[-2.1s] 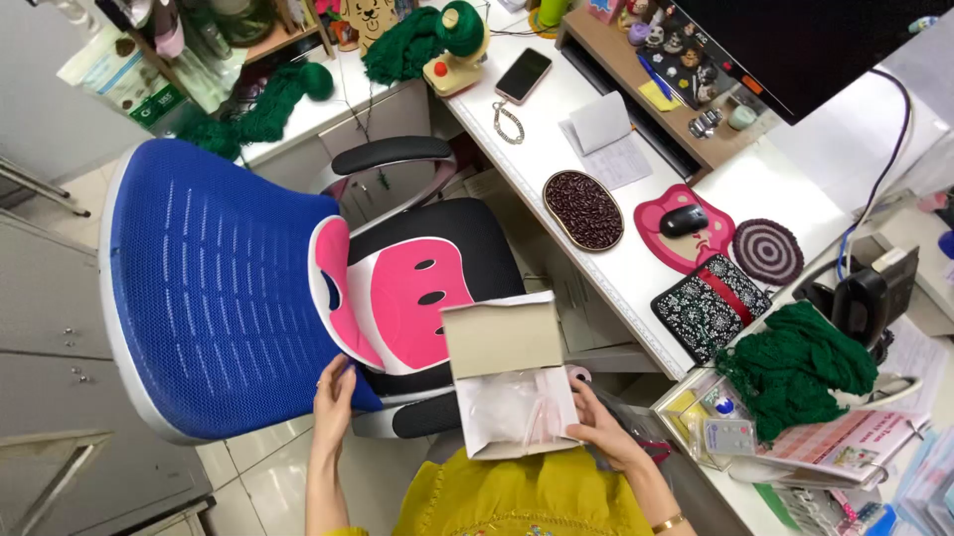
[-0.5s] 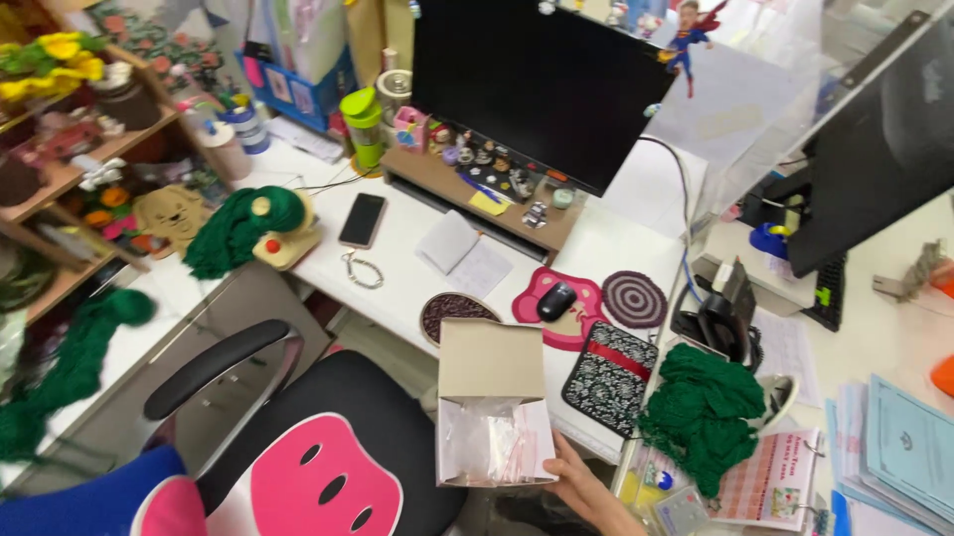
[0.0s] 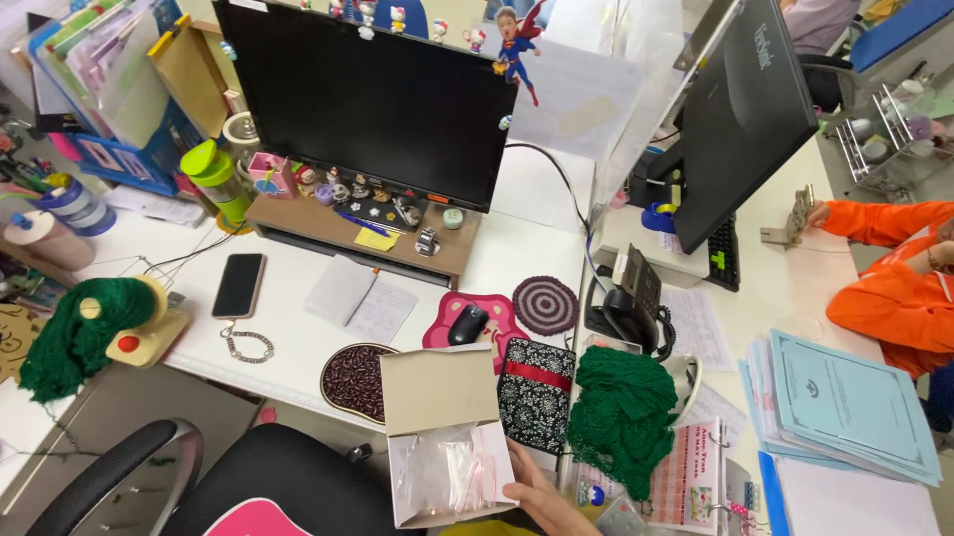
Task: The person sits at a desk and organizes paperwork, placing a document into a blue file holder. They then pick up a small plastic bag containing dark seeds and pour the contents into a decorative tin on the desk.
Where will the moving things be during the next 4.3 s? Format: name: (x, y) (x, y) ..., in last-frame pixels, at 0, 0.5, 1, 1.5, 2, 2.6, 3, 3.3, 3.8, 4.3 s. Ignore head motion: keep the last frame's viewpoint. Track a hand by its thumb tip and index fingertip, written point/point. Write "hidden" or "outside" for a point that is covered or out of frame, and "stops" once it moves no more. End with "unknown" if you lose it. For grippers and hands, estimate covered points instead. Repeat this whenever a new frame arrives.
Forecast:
open cardboard box with plastic bags: (446, 438) (469, 373) (471, 314) (448, 310) (454, 293) (389, 278) (338, 250) (329, 244) (331, 244) (312, 242)
right hand: (507, 496)/(500, 441) (511, 427)/(511, 388) (473, 353)/(490, 338) (453, 349)/(467, 335) (458, 339)/(469, 318) (407, 330)/(419, 309) (387, 318)/(400, 301) (393, 360)/(395, 361) (361, 433)/(359, 418) (405, 348)/(408, 330)

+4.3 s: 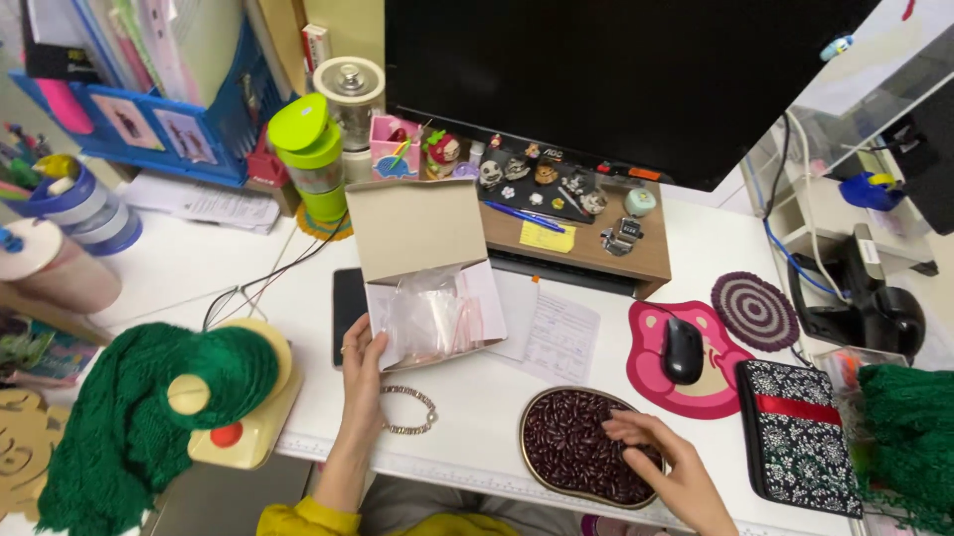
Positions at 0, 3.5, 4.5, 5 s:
open cardboard box with plastic bags: (425, 274) (447, 275) stops
stack of forms with orange carrot clip: (546, 329) (546, 329) (573, 332) (573, 329)
left hand: (381, 337)/(371, 317) (461, 455)/(472, 432) (533, 378)/(531, 341) (546, 371)/(542, 335)
right hand: (624, 454)/(612, 417) (667, 465)/(668, 446) (559, 367)/(560, 354) (562, 384)/(559, 345)

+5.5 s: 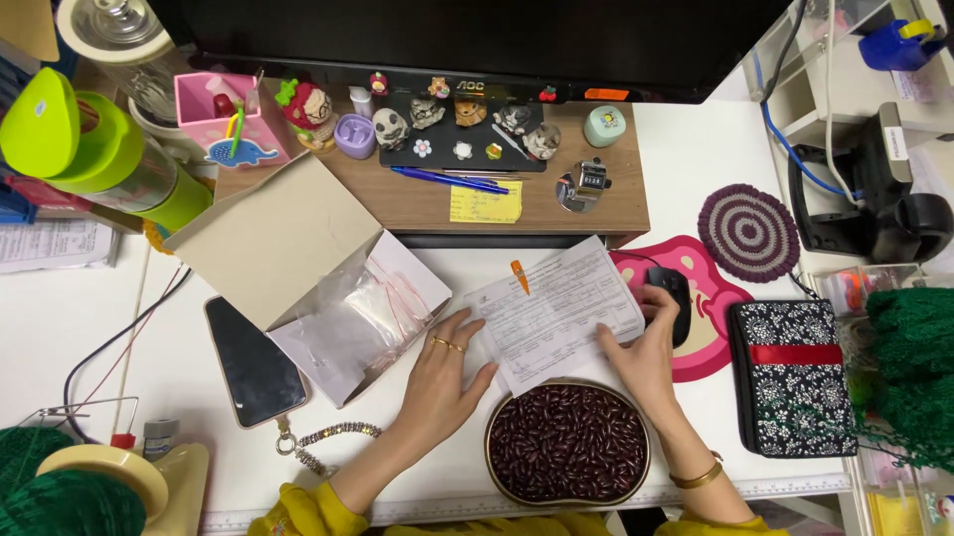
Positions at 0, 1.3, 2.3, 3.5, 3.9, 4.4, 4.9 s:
stack of forms with orange carrot clip: (555, 314) (552, 331) (569, 320) (560, 349) (553, 343) (563, 345) (585, 311)
loose printed form: hidden (6, 235) (529, 388) (564, 363) (557, 354) (564, 353) (585, 317)
left hand: (493, 367)/(480, 323) (67, 221)/outside (518, 419)/(499, 375) (520, 277)/(517, 272) (526, 282)/(527, 273) (546, 283)/(555, 274) (558, 288)/(563, 280)
right hand: (604, 329)/(647, 289) (592, 328)/(626, 321) (570, 372)/(530, 336) (607, 335)/(583, 320) (598, 310)/(576, 297) (587, 300)/(617, 258) (621, 293)/(631, 286)

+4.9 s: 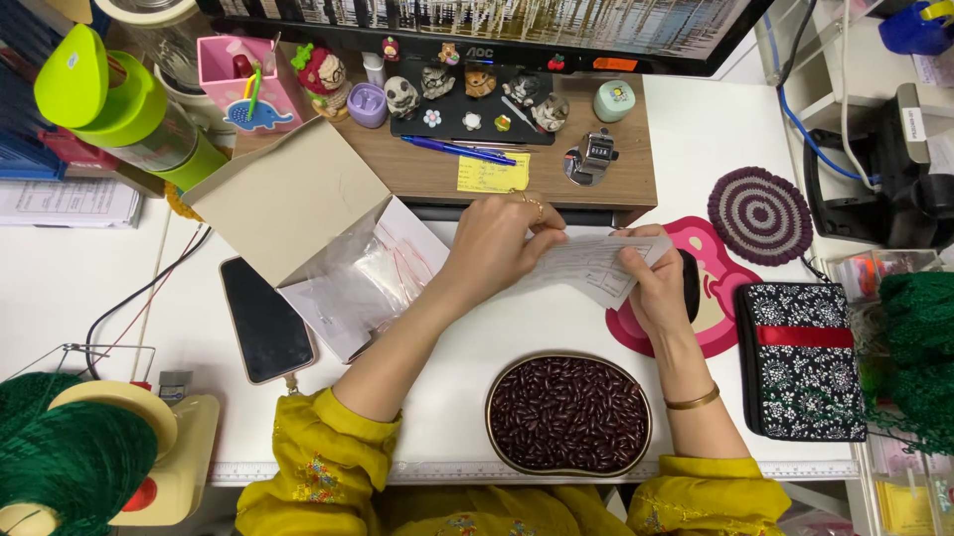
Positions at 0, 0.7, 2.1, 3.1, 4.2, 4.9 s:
stack of forms with orange carrot clip: (581, 265) (556, 250) (403, 247) (407, 251) (338, 238) (338, 238)
loose printed form: (67, 201) (67, 201) (10, 173) outside (408, 287) (378, 319)
large white sheet with small handwritten note: hidden hidden outside outside (457, 252) (277, 235)
left hand: (553, 239)/(559, 230) (429, 256)/(437, 235) (98, 164)/(45, 202) outside (285, 380)/(251, 398) (97, 386)/(154, 375)
right hand: (620, 248)/(631, 241) (632, 251)/(638, 215) (449, 292)/(442, 256) (467, 288)/(458, 251) (476, 320)/(465, 281) (440, 315)/(427, 316)

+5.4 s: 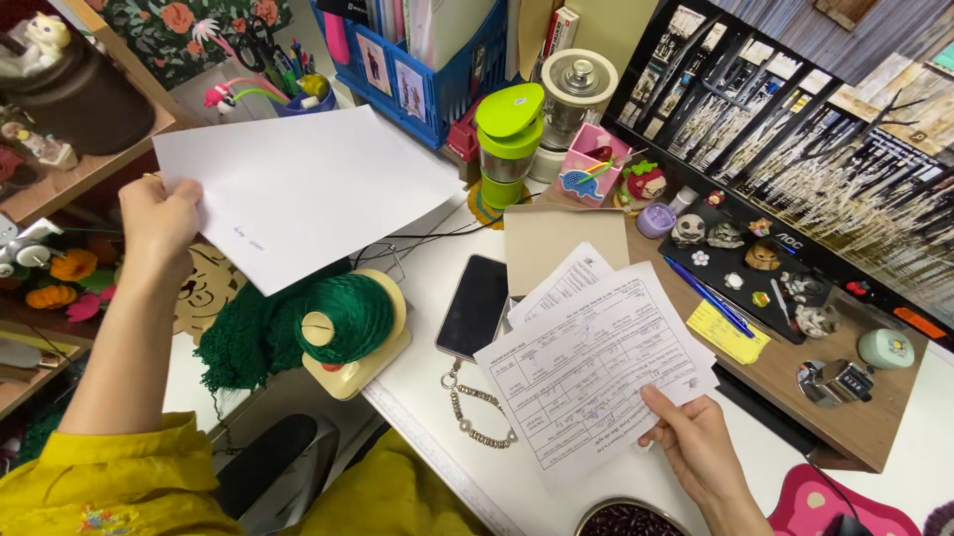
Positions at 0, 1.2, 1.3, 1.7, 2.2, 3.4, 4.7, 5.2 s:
loose printed form: (593, 372) (625, 368) (624, 368) (618, 372) (616, 375) (644, 368) hidden hidden
large white sheet with small handwritten note: (306, 191) (401, 149) stops
flat black packet with white back: (343, 9) (343, 9) (343, 9) hidden hidden (457, 189) outside hidden
left hand: (188, 191)/(194, 183) (347, 49)/(341, 36) outside outside outside (434, 163)/(443, 155) outside outside
right hand: (649, 393)/(632, 394) (672, 393)/(662, 402) (671, 391)/(659, 402) (667, 393)/(660, 405) (665, 396)/(658, 412) (696, 382)/(693, 386) unknown

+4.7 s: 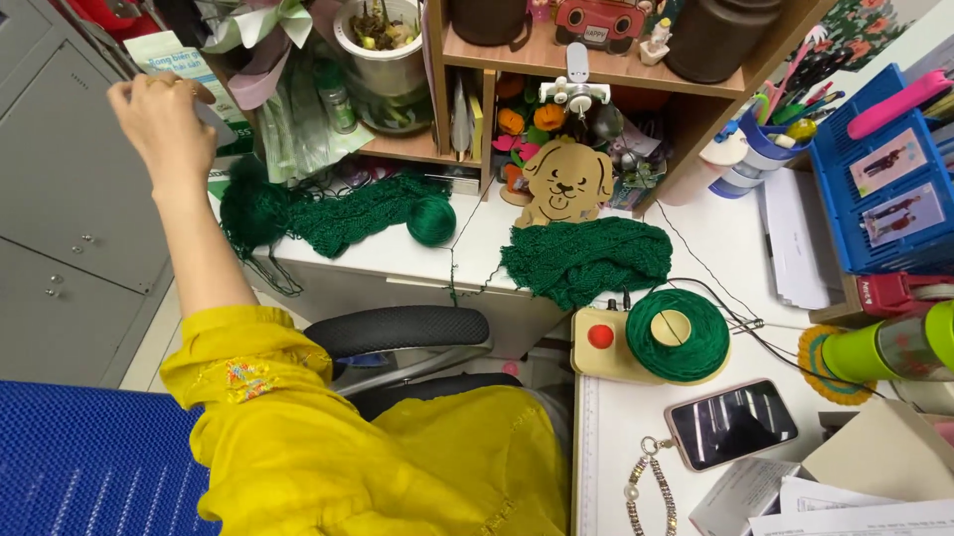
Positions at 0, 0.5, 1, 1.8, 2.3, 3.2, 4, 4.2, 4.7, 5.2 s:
stack of forms with orange carrot clip: (835, 503) (835, 503) (835, 503) (835, 503) outside outside outside outside outside outside
left hand: (189, 116)/(199, 97) (235, 130)/(234, 122) (624, 359)/(647, 346) outside outside outside outside outside outside/(791, 522) outside

